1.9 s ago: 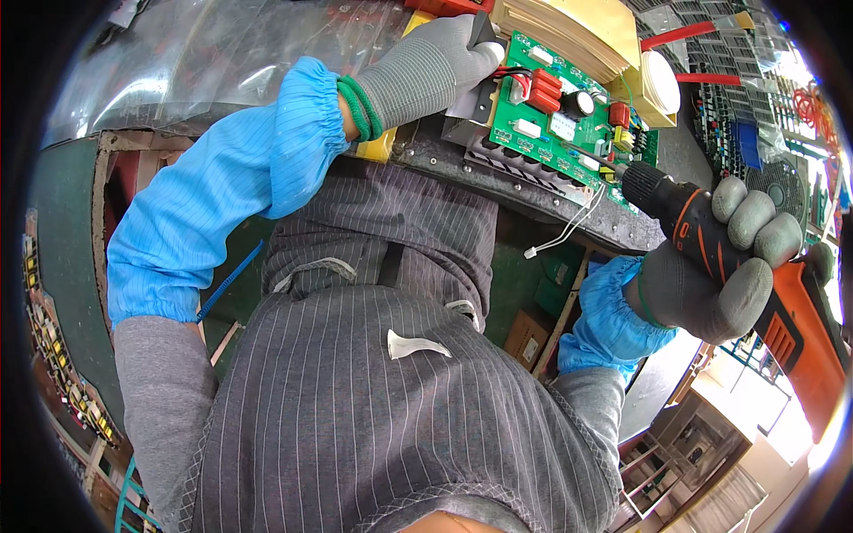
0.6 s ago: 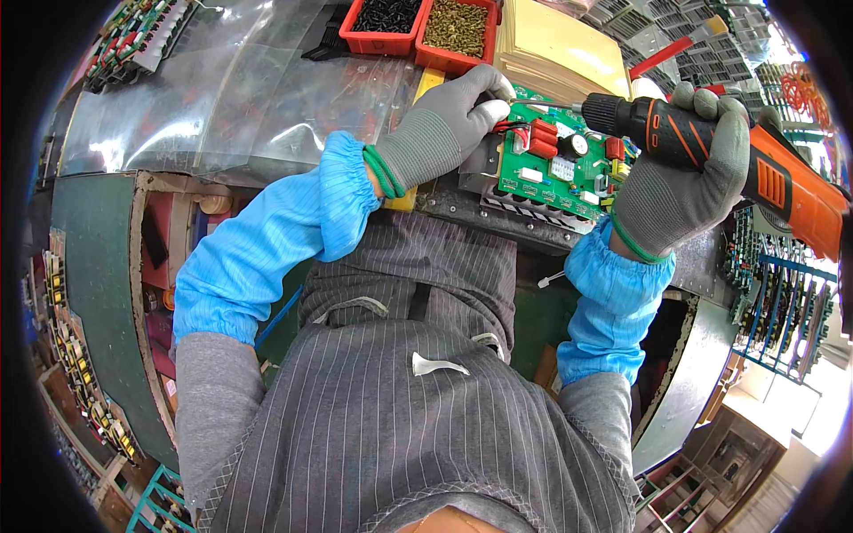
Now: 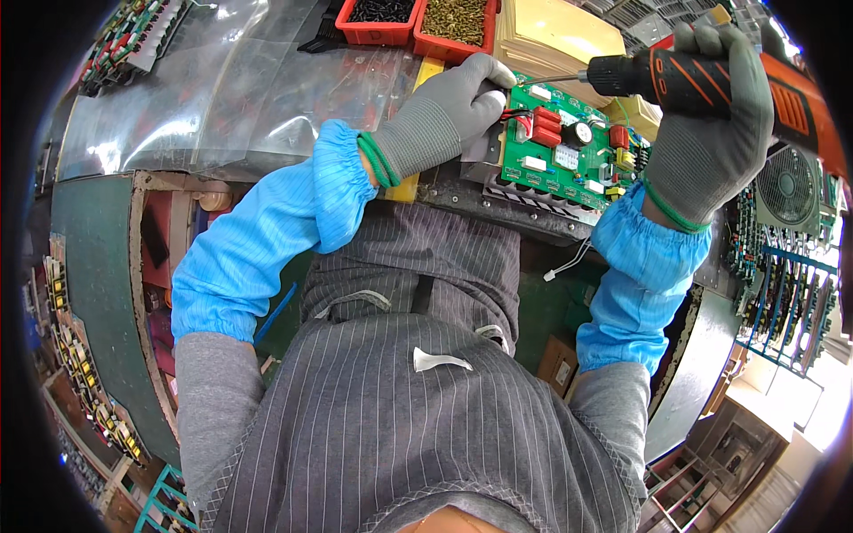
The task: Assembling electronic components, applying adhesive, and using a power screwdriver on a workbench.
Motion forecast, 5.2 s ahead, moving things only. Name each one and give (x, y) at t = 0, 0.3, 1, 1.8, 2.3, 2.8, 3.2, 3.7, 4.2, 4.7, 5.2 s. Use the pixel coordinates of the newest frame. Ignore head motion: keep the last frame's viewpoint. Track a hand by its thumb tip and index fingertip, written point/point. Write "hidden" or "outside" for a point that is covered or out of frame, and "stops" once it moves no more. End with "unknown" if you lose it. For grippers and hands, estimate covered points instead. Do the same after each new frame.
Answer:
orange and black power screwdriver: (726, 91) (686, 48) (660, 27) (564, 29) (743, 147) (741, 203) (757, 203) (753, 194) (699, 117) (652, 76) (633, 76)
left hand: (495, 96)/(501, 84) (481, 102)/(493, 75) (490, 98)/(497, 69) (490, 98)/(494, 67) (481, 113)/(484, 68) (477, 134)/(485, 96) (527, 179)/(533, 144) (523, 177)/(514, 152) (476, 188)/(492, 78) (492, 194)/(505, 88) (490, 195)/(504, 89)

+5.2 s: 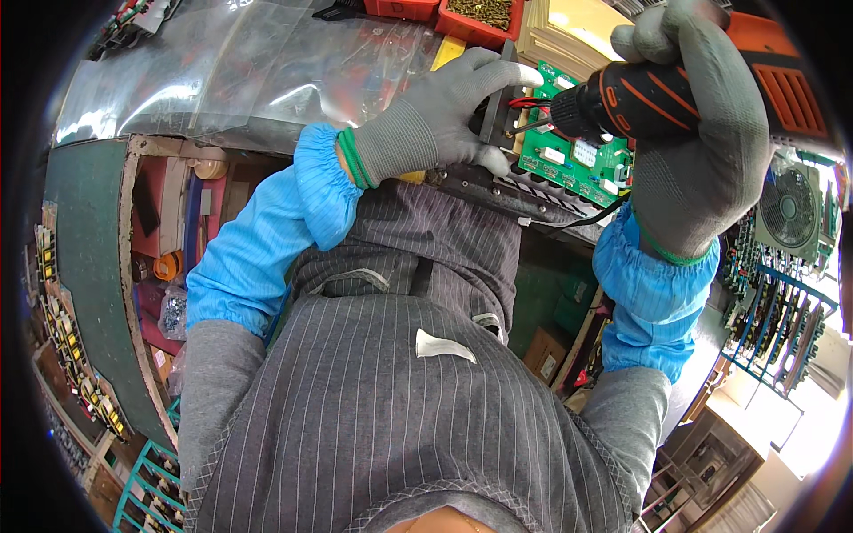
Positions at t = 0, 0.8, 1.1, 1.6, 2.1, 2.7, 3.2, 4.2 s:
orange and black power screwdriver: (686, 91) (697, 201) (678, 211) stops
green circuit board assembly with black end plate: (576, 152) (585, 146) (568, 136) (549, 173) (209, 103) (175, 28) outside hidden
left hand: (505, 184)/(532, 78) (480, 177)/(502, 60) (476, 184)/(506, 77) (465, 196)/(467, 124) (243, 209)/(186, 165) (202, 88)/(153, 88) (214, 7)/(152, 33) (166, 18)/(124, 42)
right hand: (706, 57)/outside (677, 211)/(692, 197) (620, 214)/(628, 192) (562, 246)/(573, 215) (323, 97)/(305, 66) (325, 96)/(299, 67) (343, 101)/(323, 90) (349, 105)/(330, 92)

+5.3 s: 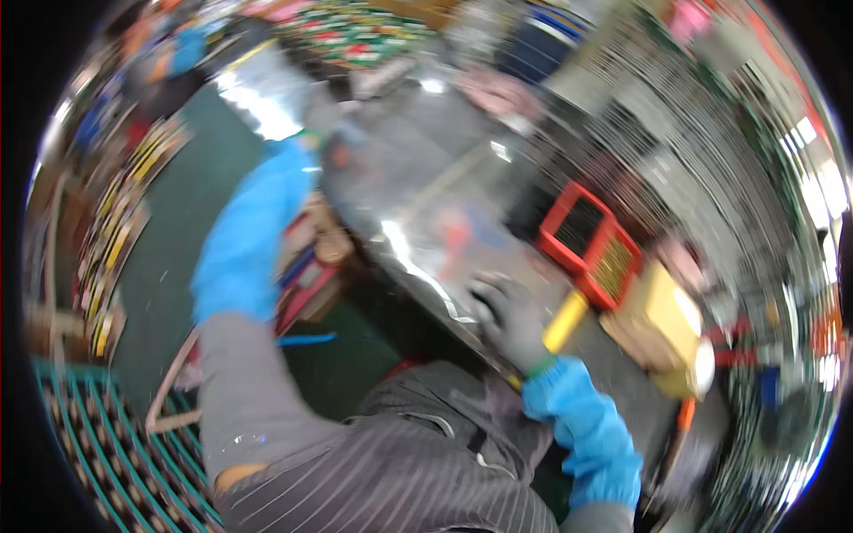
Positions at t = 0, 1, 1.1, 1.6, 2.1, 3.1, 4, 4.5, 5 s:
pair of aluminium heat sinks: hidden (635, 119) (634, 119) (617, 361) (598, 397) (606, 389) (624, 379) stops
circuit board with yellow transformers: (104, 333) (104, 333) (104, 333) (104, 333) (104, 333) (104, 333) (104, 333) (104, 333) (111, 314)
left hand: (348, 104)/(320, 85) (516, 313)/(530, 293) (518, 314)/(531, 297) (518, 313)/(526, 291) (561, 393)/(576, 337) (563, 406)/(585, 327) (472, 293)/(469, 249) (118, 285)/(107, 281) (103, 311)/(100, 300)
right hand: (482, 307)/(476, 289) (635, 155)/(653, 120) (640, 160)/(659, 127) (625, 426)/(624, 406) (596, 450)/(639, 425) (589, 430)/(635, 393) (610, 422)/(656, 394) (585, 417)/(620, 391) (494, 346)/(532, 323)

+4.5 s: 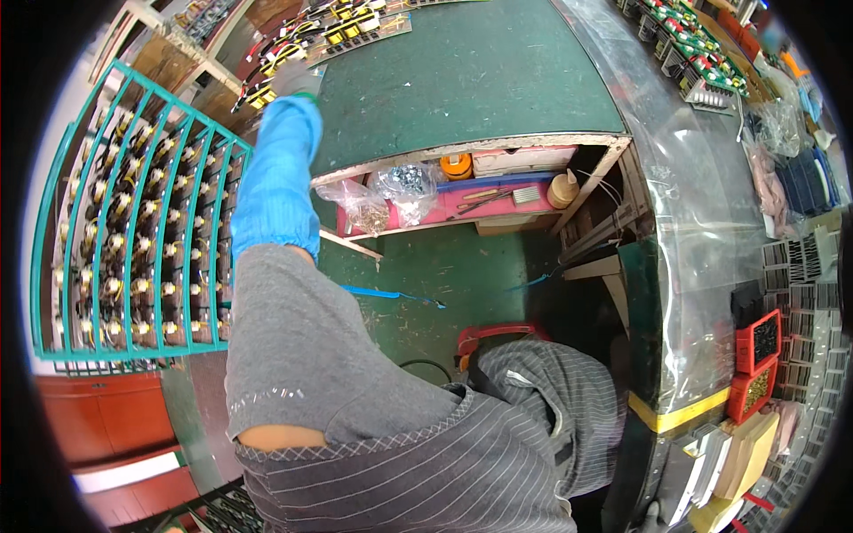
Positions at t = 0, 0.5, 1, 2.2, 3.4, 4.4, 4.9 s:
circuit board with yellow transformers: (267, 93) (287, 90) (353, 105) (732, 453) (695, 466) stops
left hand: (309, 73)/(297, 64) (268, 89)/(271, 79) (347, 95)/(349, 74) (731, 423)/(765, 426) (733, 438)/(746, 440) (732, 440)/(741, 430) (736, 439)/(743, 431)
right hand: (657, 479)/(686, 478) (654, 372)/(682, 376) (658, 500)/(668, 492) (639, 504)/(672, 502) (709, 491)/(726, 483) (696, 479)/(737, 463) (698, 474)/(729, 456)

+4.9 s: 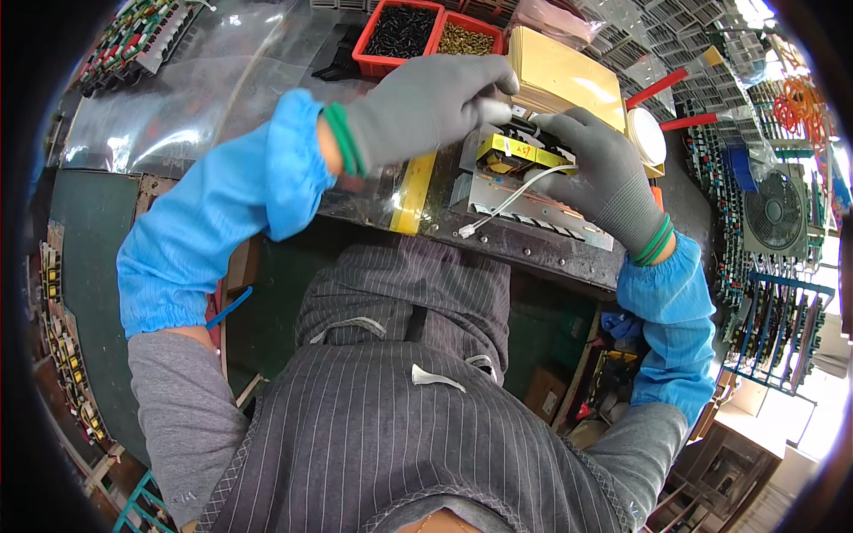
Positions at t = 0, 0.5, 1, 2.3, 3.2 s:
pair of aluminium heat sinks: (464, 191) (464, 191) (464, 191) (464, 191) (546, 233)
circuit board with yellow transformers: (533, 176) (524, 171) (532, 172) (537, 182) (568, 164)
left hand: (501, 117)/(506, 97) (496, 172)/(491, 103) (494, 168)/(492, 112) (435, 126)/(484, 105) (496, 55)/(535, 31)
right hand: (534, 183)/(538, 127) (531, 179)/(527, 116) (522, 173)/(521, 121) (623, 208)/(621, 159) (623, 241)/(630, 211)

